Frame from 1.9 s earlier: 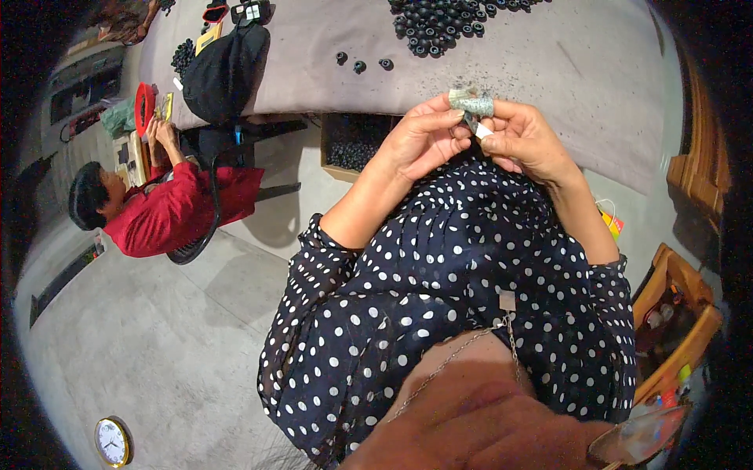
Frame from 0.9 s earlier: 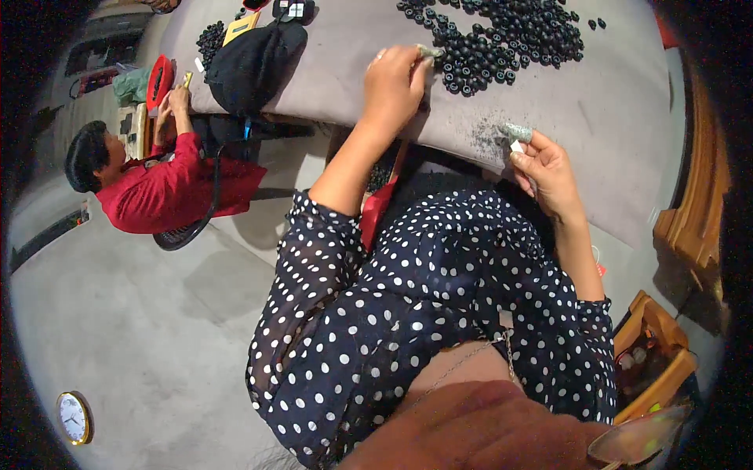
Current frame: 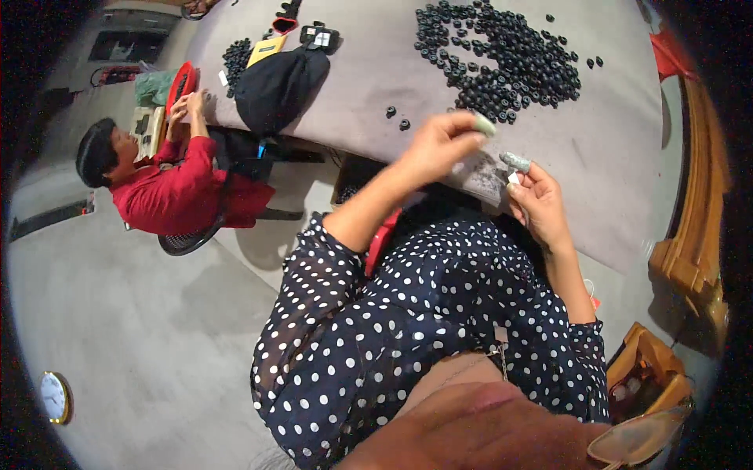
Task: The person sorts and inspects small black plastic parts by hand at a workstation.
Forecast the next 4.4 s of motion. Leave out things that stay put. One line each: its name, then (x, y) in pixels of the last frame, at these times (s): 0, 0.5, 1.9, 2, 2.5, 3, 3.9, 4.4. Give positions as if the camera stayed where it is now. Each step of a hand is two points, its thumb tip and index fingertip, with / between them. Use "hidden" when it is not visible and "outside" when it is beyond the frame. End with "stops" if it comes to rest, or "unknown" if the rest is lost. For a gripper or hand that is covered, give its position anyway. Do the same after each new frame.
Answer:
small trimming knife with white handle: (514, 179) (504, 185) (499, 192) (499, 193) (500, 189) (499, 192) (502, 183) (497, 192)
left hand: (482, 137)/(490, 131) (492, 165)/(497, 152) (479, 165)/(493, 148) (478, 165)/(491, 148) (484, 166)/(492, 149) (483, 167)/(493, 151) (484, 168)/(494, 153) (477, 164)/(488, 150)
right hand: (509, 185)/(504, 166) (502, 193)/(498, 168) (497, 199)/(489, 176) (495, 199)/(488, 177) (496, 198)/(488, 173) (496, 199)/(489, 172) (500, 188)/(491, 180) (494, 198)/(485, 181)

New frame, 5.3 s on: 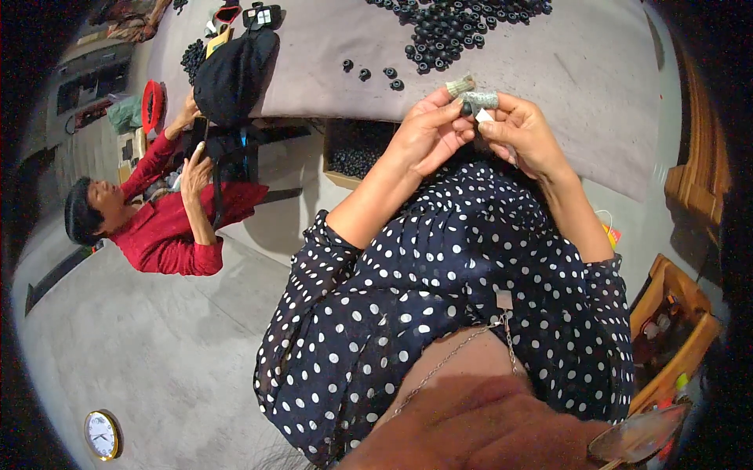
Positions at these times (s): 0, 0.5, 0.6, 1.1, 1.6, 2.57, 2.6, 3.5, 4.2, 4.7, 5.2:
small trimming knife with white handle: (484, 116) (483, 121) (483, 121) (482, 124) (481, 120) (471, 125) (471, 126) (498, 107) (504, 104) (503, 108) (502, 110)
black fabric cap: (234, 75) (234, 75) (234, 75) (234, 75) (234, 75) (234, 75) (234, 75) (236, 69) (225, 53) (226, 48) (228, 42)
small black plastic part: (467, 108) (467, 107) (467, 106) (466, 107) (466, 113) (456, 107) (458, 108) (349, 82) stops
left hand: (459, 101)/(470, 85) (458, 100)/(469, 82) (458, 101)/(470, 83) (456, 101)/(465, 82) (456, 104)/(465, 88) (447, 104)/(455, 88) (446, 103)/(453, 87) (242, 77)/(208, 90) (192, 55)/(188, 49) (189, 28)/(189, 22) (231, 19)/(226, 14)
right hand: (481, 124)/(468, 108) (483, 130)/(467, 103) (484, 130)/(468, 103) (482, 131)/(467, 108) (479, 128)/(465, 110) (470, 133)/(454, 109) (470, 133)/(455, 110) (496, 115)/(485, 98) (500, 110)/(489, 91) (500, 113)/(492, 96) (498, 113)/(488, 97)

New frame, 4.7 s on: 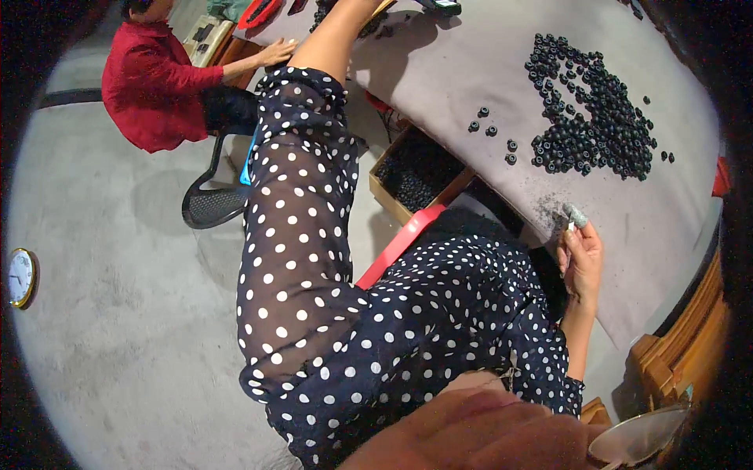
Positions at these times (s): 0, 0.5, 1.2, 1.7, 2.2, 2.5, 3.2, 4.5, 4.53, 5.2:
black fabric cap: (397, 14) (405, 12) (426, 39) (424, 39) (429, 51) stops
left hand: outside outside (472, 49)/(457, 36) (465, 57)/(443, 41) (518, 167)/(522, 144) (514, 171)/(519, 148) (513, 163)/(516, 143) (498, 140)/(499, 130) (494, 132)/(494, 123) (487, 121)/(490, 112)

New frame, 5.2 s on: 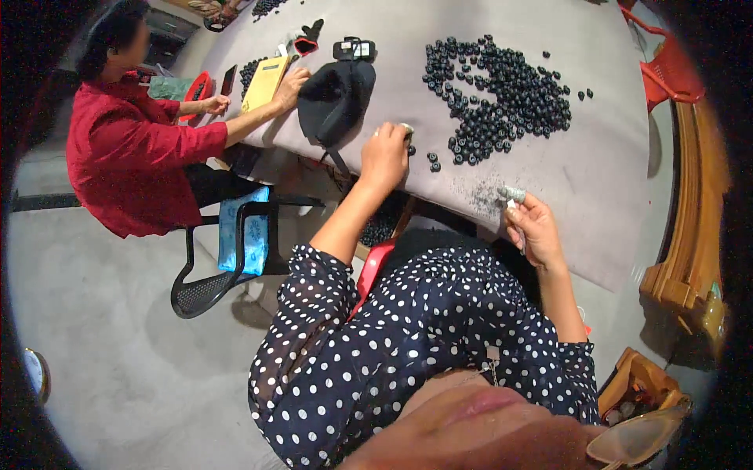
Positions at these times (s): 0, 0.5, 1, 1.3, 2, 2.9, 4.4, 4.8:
small trimming knife with white handle: (511, 206) (510, 204) (510, 202) (500, 203) (488, 212) (482, 217) (485, 208) (486, 211)
small black plastic part: hidden hidden hidden (466, 186) (474, 196) (470, 202) hidden hidden
left hand: (405, 142)/(404, 133) (409, 152)/(401, 133) (408, 156)/(409, 149) (456, 185)/(466, 178) (466, 189)/(476, 184) (459, 193)/(469, 193) (398, 145)/(401, 138) (420, 143)/(415, 135)
right hand: (509, 205)/(502, 190) outside (506, 207)/(497, 191) (495, 210)/(490, 191) (486, 217)/(478, 200) (480, 220)/(473, 205) (480, 214)/(472, 197) (484, 215)/(476, 201)

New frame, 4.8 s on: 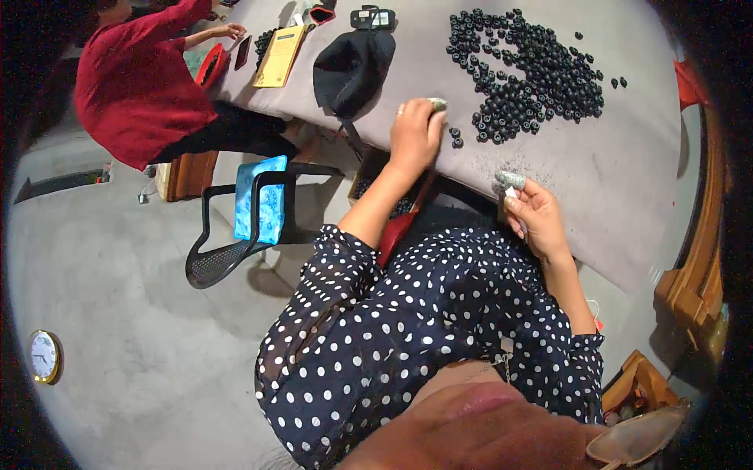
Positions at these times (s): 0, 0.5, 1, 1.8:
small trimming knife with white handle: (509, 194) (509, 193) (510, 194) (537, 176)
small black plastic part: (458, 142) (456, 134) (455, 127) hidden
left hand: (444, 117)/(438, 109) (461, 129)/(448, 116) (466, 133)/(452, 122) (399, 168)/(412, 181)
right hand: (506, 198)/(500, 183) (506, 196)/(499, 184) (505, 197)/(499, 186) (535, 181)/(527, 161)

